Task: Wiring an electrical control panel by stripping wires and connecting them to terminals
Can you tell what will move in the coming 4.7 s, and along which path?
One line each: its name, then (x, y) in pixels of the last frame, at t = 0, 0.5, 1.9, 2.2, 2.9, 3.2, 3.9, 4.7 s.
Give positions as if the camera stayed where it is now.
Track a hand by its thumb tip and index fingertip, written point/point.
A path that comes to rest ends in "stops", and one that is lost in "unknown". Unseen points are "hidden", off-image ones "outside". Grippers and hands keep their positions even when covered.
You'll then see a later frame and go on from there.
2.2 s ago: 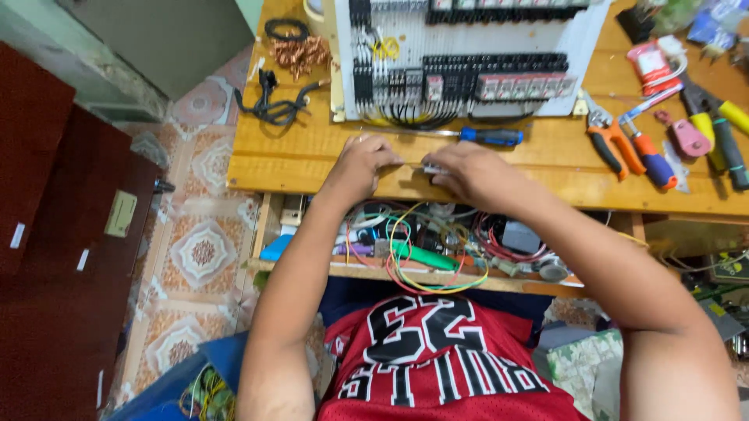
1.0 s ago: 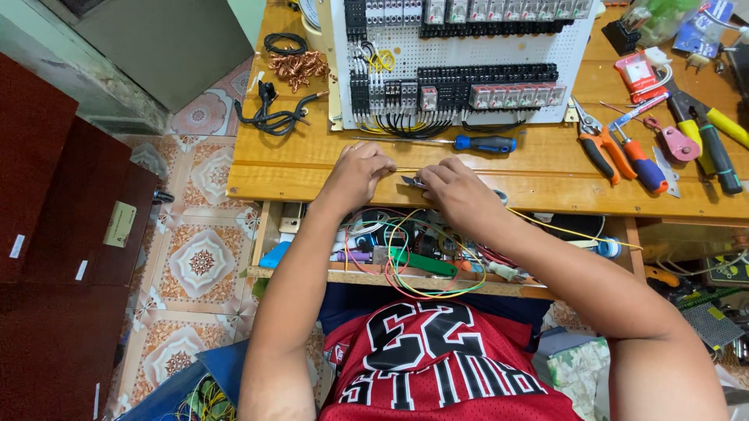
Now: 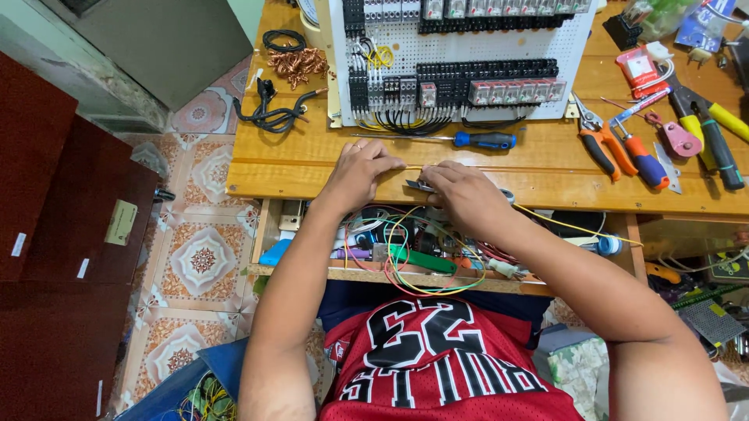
white and silver utility knife: (463, 192) (465, 192) (438, 157) (439, 156) (444, 158) (446, 159) (447, 158) (456, 157)
thin yellow wire: (414, 167) (416, 167) (396, 166) stops
left hand: (382, 168)/(399, 168) (380, 168)/(403, 172) (376, 172)/(384, 175) stops
right hand: (427, 199)/(424, 177) (432, 201)/(426, 179) (413, 169)/(404, 166) (411, 168)/(405, 166) (410, 167)/(402, 164) (412, 170)/(405, 166) (413, 167)/(411, 165) (419, 164)/(423, 166)

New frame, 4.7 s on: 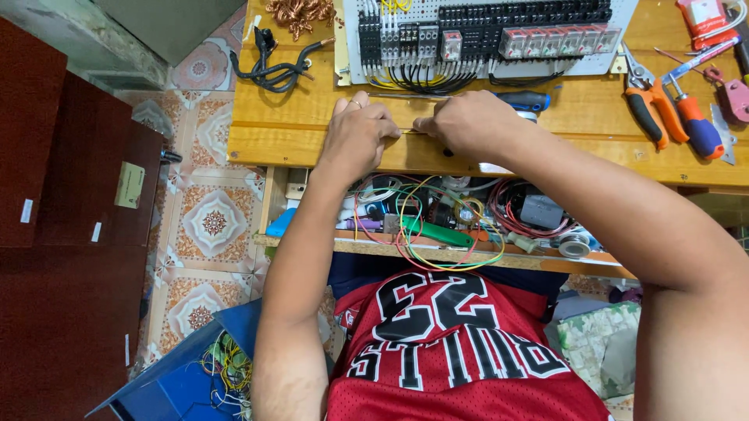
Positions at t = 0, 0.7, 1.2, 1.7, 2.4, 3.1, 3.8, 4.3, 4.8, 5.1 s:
white and silver utility knife: (477, 122) (481, 121) (486, 124) (487, 126) (488, 124) (492, 115) (497, 120) (494, 129) (492, 121) (491, 122)
thin yellow wire: (408, 130) (410, 129) (412, 131) (418, 130) stops
left hand: (382, 134)/(394, 141) (383, 134)/(395, 141) (381, 135)/(394, 141) (408, 136)/(413, 129) (413, 124)/(410, 131) (414, 122)/(412, 130) (417, 128)/(415, 129) (421, 131)/(415, 128) (418, 137)/(416, 129) (418, 126)/(412, 128)
right hand: (435, 130)/(439, 132) (436, 133)/(437, 131) (445, 136)/(438, 135) (446, 141)/(444, 139) (447, 138)/(436, 132) (450, 134)/(440, 129) (449, 140)/(442, 132) (444, 144)/(438, 135) (445, 141)/(445, 138) (445, 138)/(445, 136)

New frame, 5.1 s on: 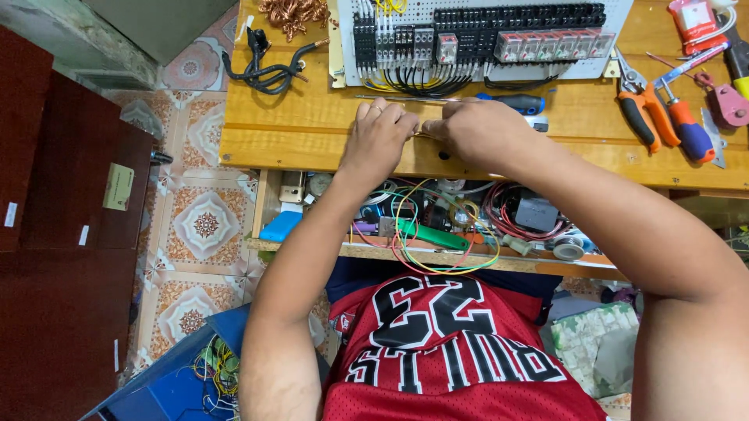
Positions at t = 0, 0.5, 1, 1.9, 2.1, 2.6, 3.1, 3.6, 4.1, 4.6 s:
white and silver utility knife: (488, 125) (488, 133) (489, 136) (496, 135) (498, 135) (511, 131) (583, 130) (594, 143) stops
thin yellow wire: (419, 133) (417, 133) (418, 135) (422, 134) (422, 134) (425, 130) (488, 161) (506, 192) (495, 172) (493, 169)
left hand: (414, 129)/(408, 131) (414, 125)/(411, 130) (414, 126)/(409, 130) (414, 126)/(409, 131) (413, 126)/(409, 131) (404, 122)/(401, 130) (401, 119)/(410, 116) (453, 122)/(456, 107) (477, 118)/(475, 110) (479, 129)/(478, 136)
right hand: (441, 141)/(441, 139) (443, 147)/(435, 135) (445, 147)/(434, 134) (448, 146)/(441, 135) (445, 145)/(441, 134) (464, 147)/(455, 134) (536, 131)/(527, 118) (482, 138)/(476, 112) (483, 125)/(478, 119) (484, 132)/(487, 118)

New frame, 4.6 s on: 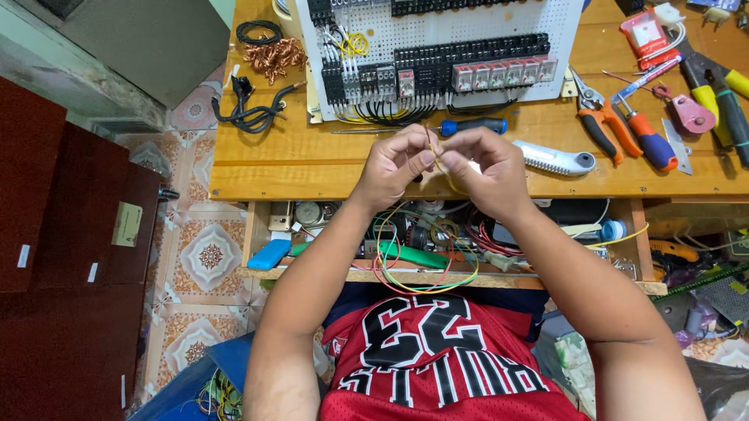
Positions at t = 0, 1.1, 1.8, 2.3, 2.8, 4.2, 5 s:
thin yellow wire: (454, 188) (445, 210) (444, 208) (443, 210) (445, 210) (442, 218) (441, 209)
left hand: (436, 153)/(437, 159) (436, 166)/(441, 165) (439, 165)/(436, 160) (435, 157)/(441, 156) (431, 155)/(440, 151) (437, 168)/(443, 163) (431, 156)/(435, 149)
right hand: (443, 155)/(444, 142) (451, 149)/(453, 159) (442, 161)/(443, 157) (446, 157)/(450, 156) (447, 154)/(446, 155) (448, 153)/(448, 157) (445, 147)/(442, 135)

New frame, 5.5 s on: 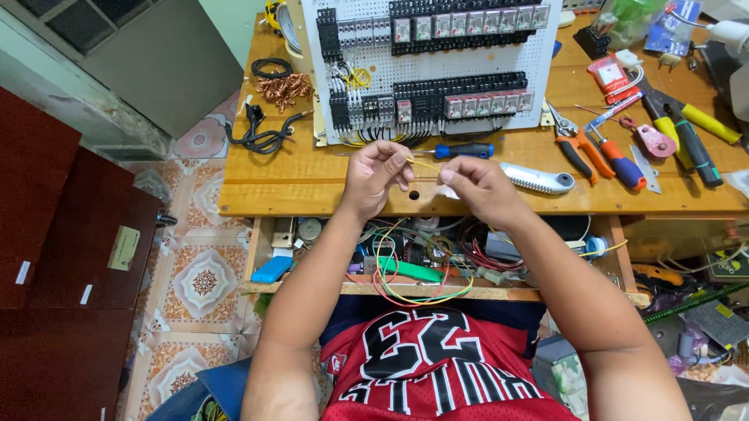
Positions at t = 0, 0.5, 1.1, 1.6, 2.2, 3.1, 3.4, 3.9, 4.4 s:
white and silver utility knife: (530, 179) (530, 179) (512, 169) (513, 173) (434, 196) (423, 184) (422, 178) (422, 177) (425, 171)
thin yellow wire: (437, 168) (459, 155) (470, 198) (457, 192) (393, 182) (383, 181) stops
left hand: (404, 154)/(405, 154) (416, 171)/(418, 170) (385, 181)/(379, 178) (377, 179)/(369, 180) (375, 180)/(372, 177) (372, 180)/(376, 183) (369, 180)/(375, 184) (362, 181)/(373, 183) (362, 184)/(371, 188)
right hand: (442, 170)/(437, 178) (469, 149)/(469, 148) (488, 176)/(489, 157) (489, 174)/(480, 156) (407, 193)/(402, 179) (397, 186)/(392, 181) stops

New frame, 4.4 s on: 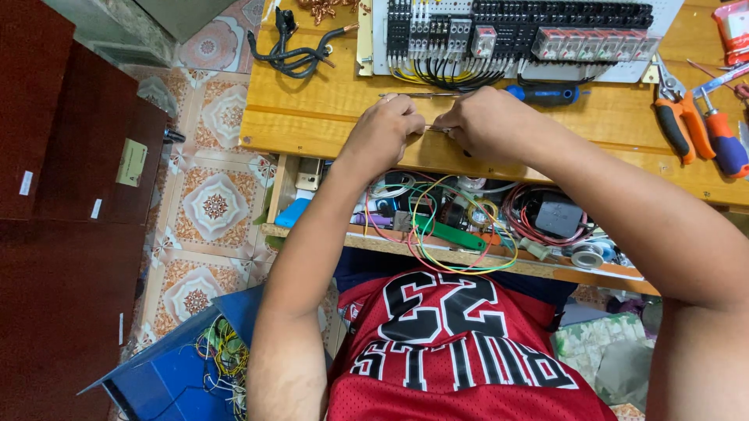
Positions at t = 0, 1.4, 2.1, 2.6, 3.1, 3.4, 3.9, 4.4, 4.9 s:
white and silver utility knife: (489, 126) (497, 124) (497, 124) (506, 125) (505, 139) (510, 124) stops
left hand: (406, 130)/(416, 136) (407, 128)/(413, 135) (408, 130)/(413, 135) (408, 128)/(413, 135) (429, 122)/(431, 120) (432, 124)/(431, 123) (423, 133)/(414, 124) (425, 121)/(422, 121) (433, 127)/(430, 122)
right hand: (452, 136)/(443, 132) (450, 129)/(456, 131) (455, 130)/(449, 134) (461, 132)/(455, 135) (463, 149)/(448, 130) (466, 141)/(449, 128) (468, 140)/(455, 130) (466, 132)/(452, 127) (461, 126)/(449, 126)

